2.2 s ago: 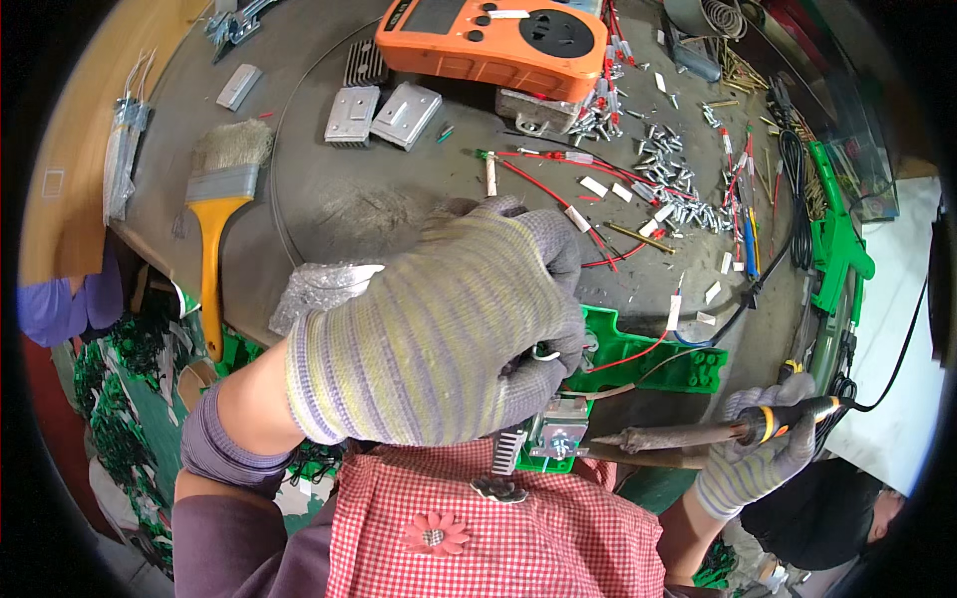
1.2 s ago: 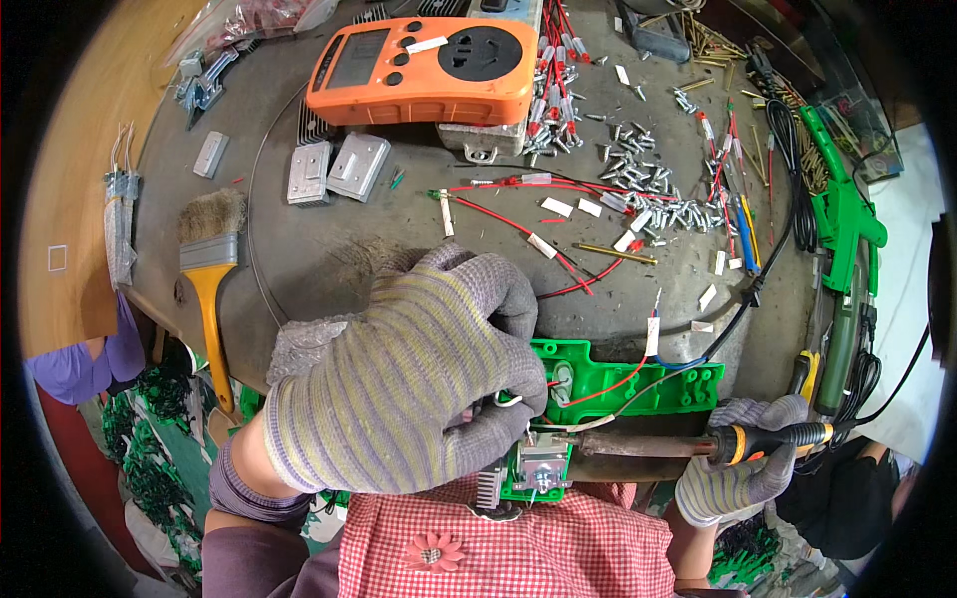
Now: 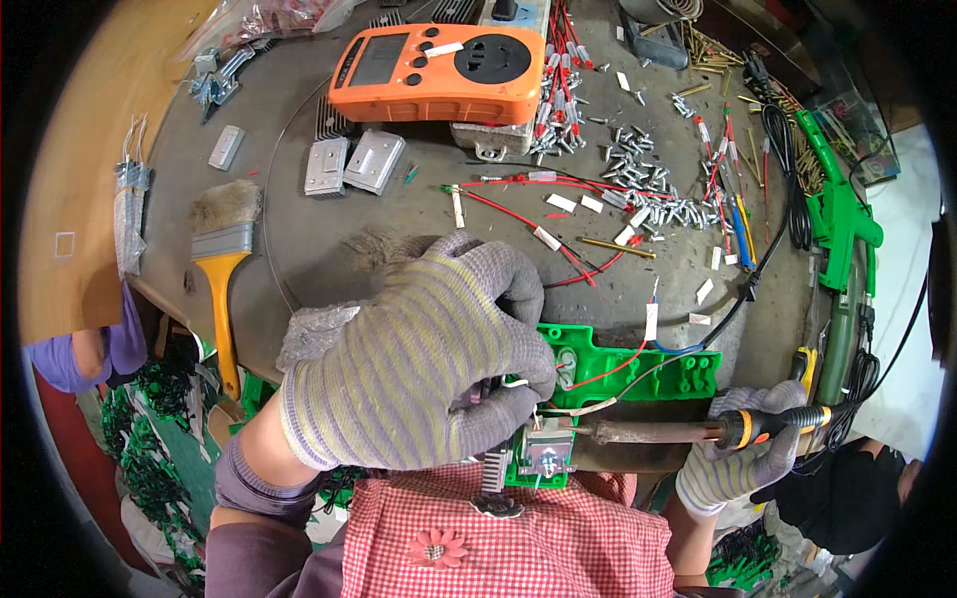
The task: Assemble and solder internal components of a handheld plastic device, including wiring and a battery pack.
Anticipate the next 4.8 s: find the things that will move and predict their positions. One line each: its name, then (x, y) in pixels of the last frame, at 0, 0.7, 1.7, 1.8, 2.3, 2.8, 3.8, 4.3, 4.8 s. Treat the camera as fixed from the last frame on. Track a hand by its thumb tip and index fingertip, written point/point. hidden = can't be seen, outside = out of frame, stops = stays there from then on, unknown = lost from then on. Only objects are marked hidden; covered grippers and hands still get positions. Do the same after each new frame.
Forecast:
soldering iron with black and yellow handle: (725, 431) (736, 421) (722, 406) (716, 411) (706, 415) (706, 414) (708, 412) (708, 409) (727, 421)
green device body with bubble-wrapped plate: (568, 365) (538, 358) (540, 361) (540, 361) (540, 361) (540, 361) (565, 364) (564, 375) (589, 372)
thin solder wire: (268, 202) (268, 202) (265, 198) (275, 201) (329, 218) (318, 218) (299, 213) stops
left hand: (526, 411)/(531, 384) (526, 473)/(536, 437) (339, 324)/(327, 301) (385, 372)/(369, 356) (510, 417)/(531, 395) (495, 411)/(513, 407) (613, 321)/(627, 312) (560, 387)/(632, 322) (553, 386)/(650, 343)
right hand: (795, 431)/(784, 393) (803, 410)/(783, 384) (798, 391)/(769, 372) (789, 397)/(768, 371) (778, 398)/(743, 383) (782, 398)/(746, 383) (783, 397)/(751, 374) (784, 395)/(753, 370) (796, 416)/(785, 382)

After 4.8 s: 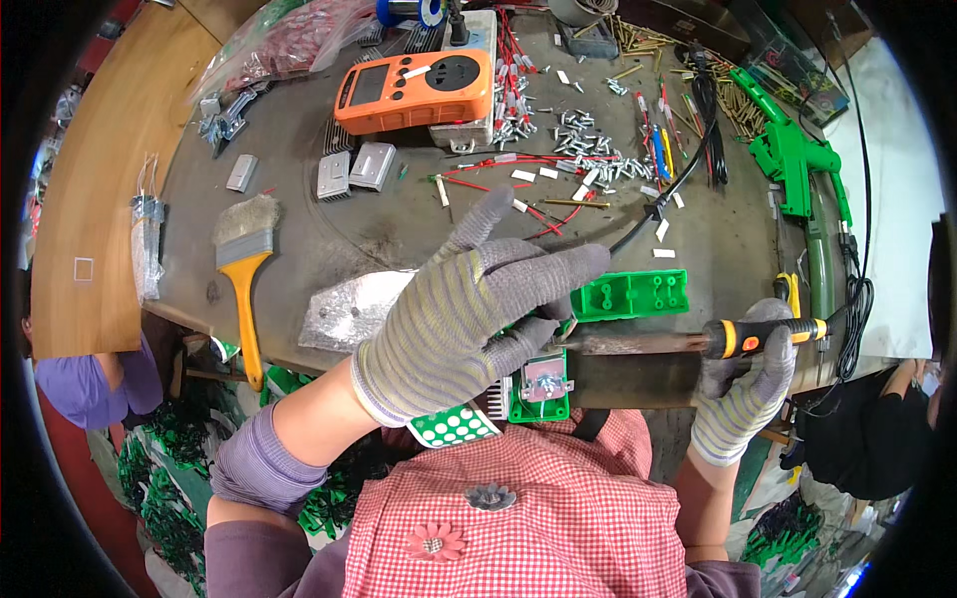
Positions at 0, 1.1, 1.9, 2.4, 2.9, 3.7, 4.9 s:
soldering iron with black and yellow handle: (713, 339) (728, 337) (725, 346) (724, 346) (770, 313) (652, 45) (652, 45)
green device body with bubble-wrapped plate: (568, 306) (573, 308) (554, 290) (552, 291) (554, 294) (546, 296) (527, 297)
black power cord: (710, 127) (708, 122) (708, 121) (708, 123) (711, 118) (696, 114) (709, 132)
left hand: (539, 322)/(607, 257) (542, 333)/(602, 262) (545, 332)/(590, 285) (545, 349)/(598, 282) (538, 338)/(584, 290) (532, 336)/(582, 289) (541, 406)/(543, 402)
right hand: (784, 326)/(767, 302) (788, 318)/(768, 299) (786, 322)/(774, 290) (784, 322)/(771, 291) (829, 301)/(809, 284) (668, 214)/(672, 197) (569, 312)/(564, 300)

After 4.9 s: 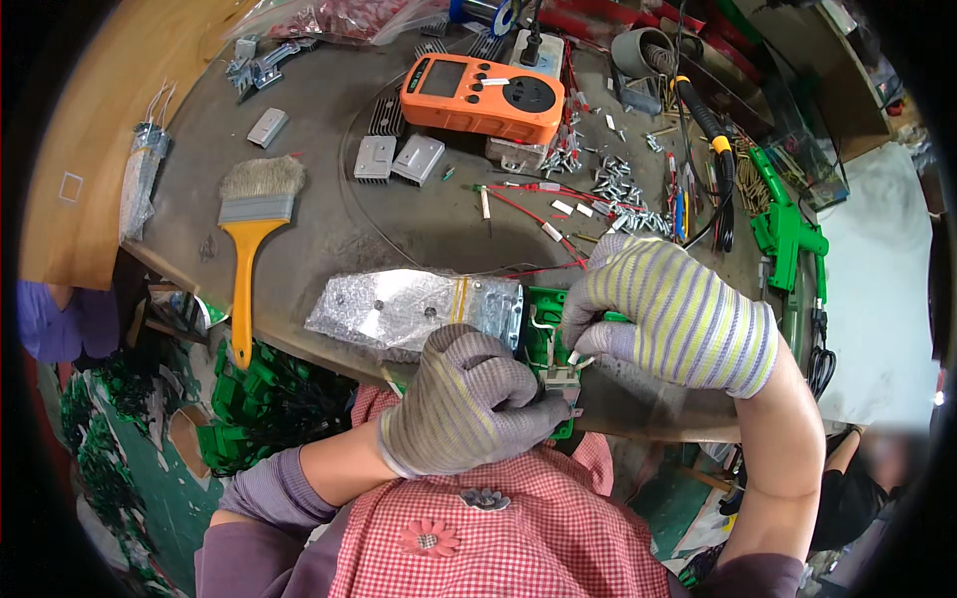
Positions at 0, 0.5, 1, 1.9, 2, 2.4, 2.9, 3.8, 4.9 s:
green device body with bubble-wrapped plate: (541, 320) (532, 322) (539, 322) (562, 325) (564, 327) (561, 329) (563, 330) (573, 325) (578, 325)
black power cord: (724, 202) (724, 202) (724, 202) (724, 202) (724, 202) (724, 202) (724, 202) (733, 255) (738, 286)
left hand: (539, 424)/(547, 420) (536, 423)/(546, 422) (546, 418)/(537, 422) (528, 369)/(532, 350) (533, 366)/(535, 347) (536, 358)/(522, 343) (543, 365)/(553, 334) (556, 370)/(587, 348) (538, 352)/(554, 327)
right hand: (591, 342)/(586, 330) (574, 347)/(567, 337) (582, 373)/(576, 360) (545, 441)/(535, 421) (544, 442)/(535, 427) (543, 445)/(533, 432) (545, 437)/(535, 422) (671, 355)/(684, 334) (603, 370)/(614, 330)

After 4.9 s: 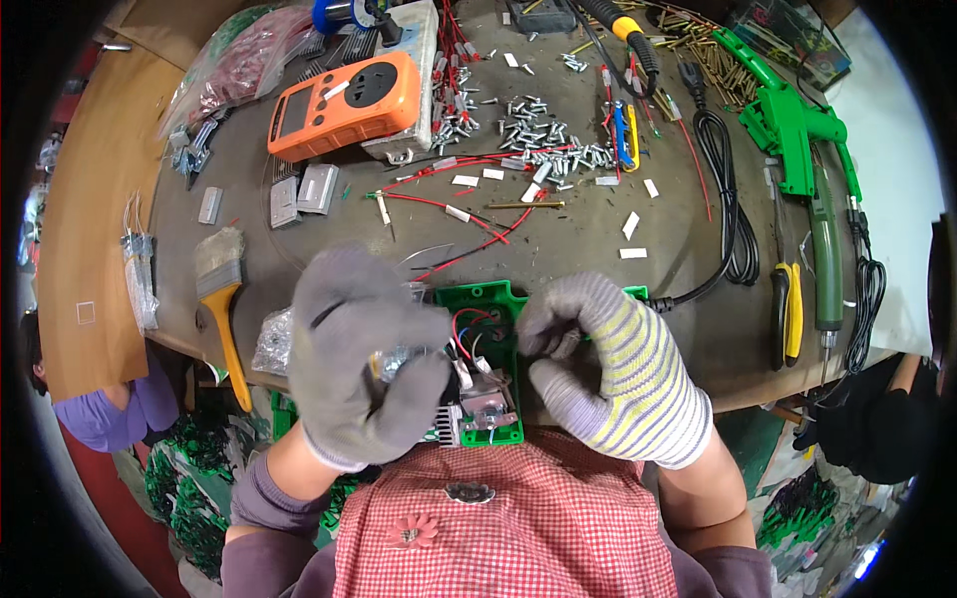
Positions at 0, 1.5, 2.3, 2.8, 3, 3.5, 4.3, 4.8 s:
metal switch module with heat sink: (483, 407) hidden (498, 405) (497, 411) (507, 414) (491, 406) (497, 403) (499, 404)
left hand: (439, 360)/(437, 334) (492, 432)/(493, 397) (469, 448)/(474, 430) (454, 440)/(462, 423) (474, 424)/(468, 409) (464, 454)/(459, 433) (483, 440)/(484, 406) (486, 434)/(485, 407)
right hand: (547, 358)/(541, 312) (514, 425)/(459, 376) (526, 418)/(497, 385) (513, 418)/(494, 376) (511, 411)/(496, 355) (503, 428)/(470, 350) (501, 366)/(489, 308) (484, 343)/(485, 314)

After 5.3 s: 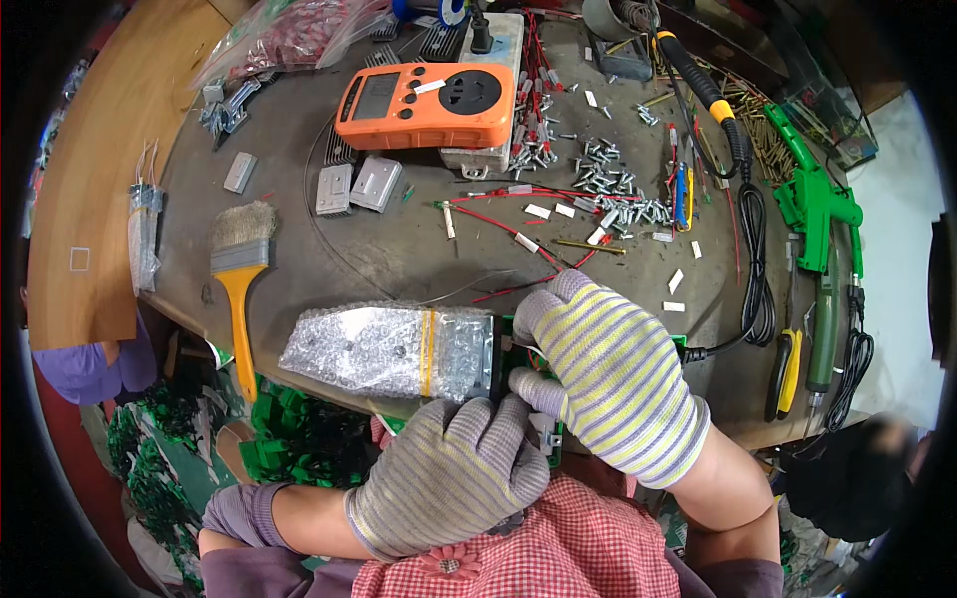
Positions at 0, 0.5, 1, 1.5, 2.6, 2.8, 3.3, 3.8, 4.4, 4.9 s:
green device body with bubble-wrapped plate: (511, 351) (484, 356) (494, 345) (523, 342) (523, 351) (519, 352) (507, 351) (437, 319) (425, 350) (462, 349)
green plastic housing cover: (818, 203) (818, 203) (806, 213) (815, 352) (545, 362) (532, 357) (548, 371) (516, 340) (567, 384) (618, 362)
left hand: (511, 464)/(518, 442) (501, 442)/(510, 413) (501, 446)/(517, 422) (509, 447)/(521, 418) (496, 440)/(530, 290) (500, 441)/(514, 270) (488, 438)/(517, 272) (422, 394)/(274, 11) (656, 414)/(684, 250) (651, 403)/(689, 303)
right hand: (521, 375)/(534, 325) (571, 378)/(561, 334) (836, 202)/(827, 179) (771, 379)/(750, 287) (512, 386)/(550, 292) (515, 382)/(541, 291) (562, 353)/(603, 279) (606, 280)/(616, 290) (600, 332)/(608, 327) (726, 138)/(727, 135)

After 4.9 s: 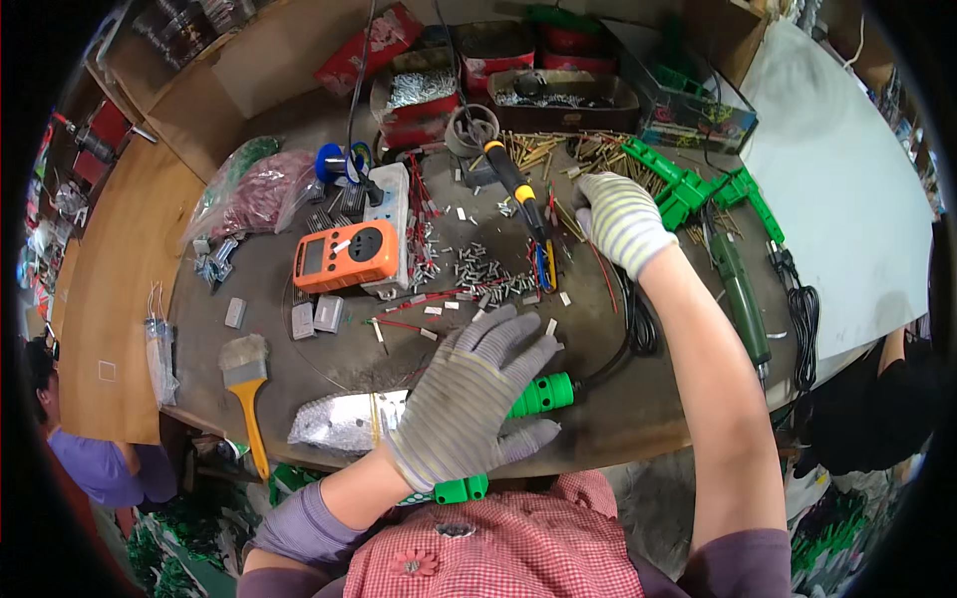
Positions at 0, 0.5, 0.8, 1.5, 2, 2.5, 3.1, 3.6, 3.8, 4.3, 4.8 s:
green device body with bubble-wrapped plate: (404, 416) (410, 415) (368, 422) (436, 451) (420, 422) (420, 422) (420, 422) (420, 425) (412, 419) (401, 419) (401, 419)
green plastic housing cover: (516, 401) (513, 404) (454, 425) (462, 444) (458, 422) (458, 422) (458, 422) (454, 422) (453, 418) (443, 419) (443, 419)
left hand: (549, 425)/(551, 341) (543, 421)/(543, 358) (490, 401)/(481, 360) (505, 392)/(522, 372) (469, 304)/(474, 287) (445, 342)/(448, 327) (432, 350)/(436, 344) (439, 409)/(450, 394) (456, 340)/(464, 323) (500, 300)/(494, 301) (421, 455)/(408, 443)
right hand: (579, 196)/(583, 192) (581, 210)/(592, 194) (492, 408)/(499, 383) (508, 447)/(494, 429) (522, 317)/(511, 301) (529, 305)/(521, 298) (555, 371)/(535, 342) (554, 425)/(560, 401) (552, 435)/(558, 414) (552, 315)/(543, 302) (545, 352)/(537, 330)

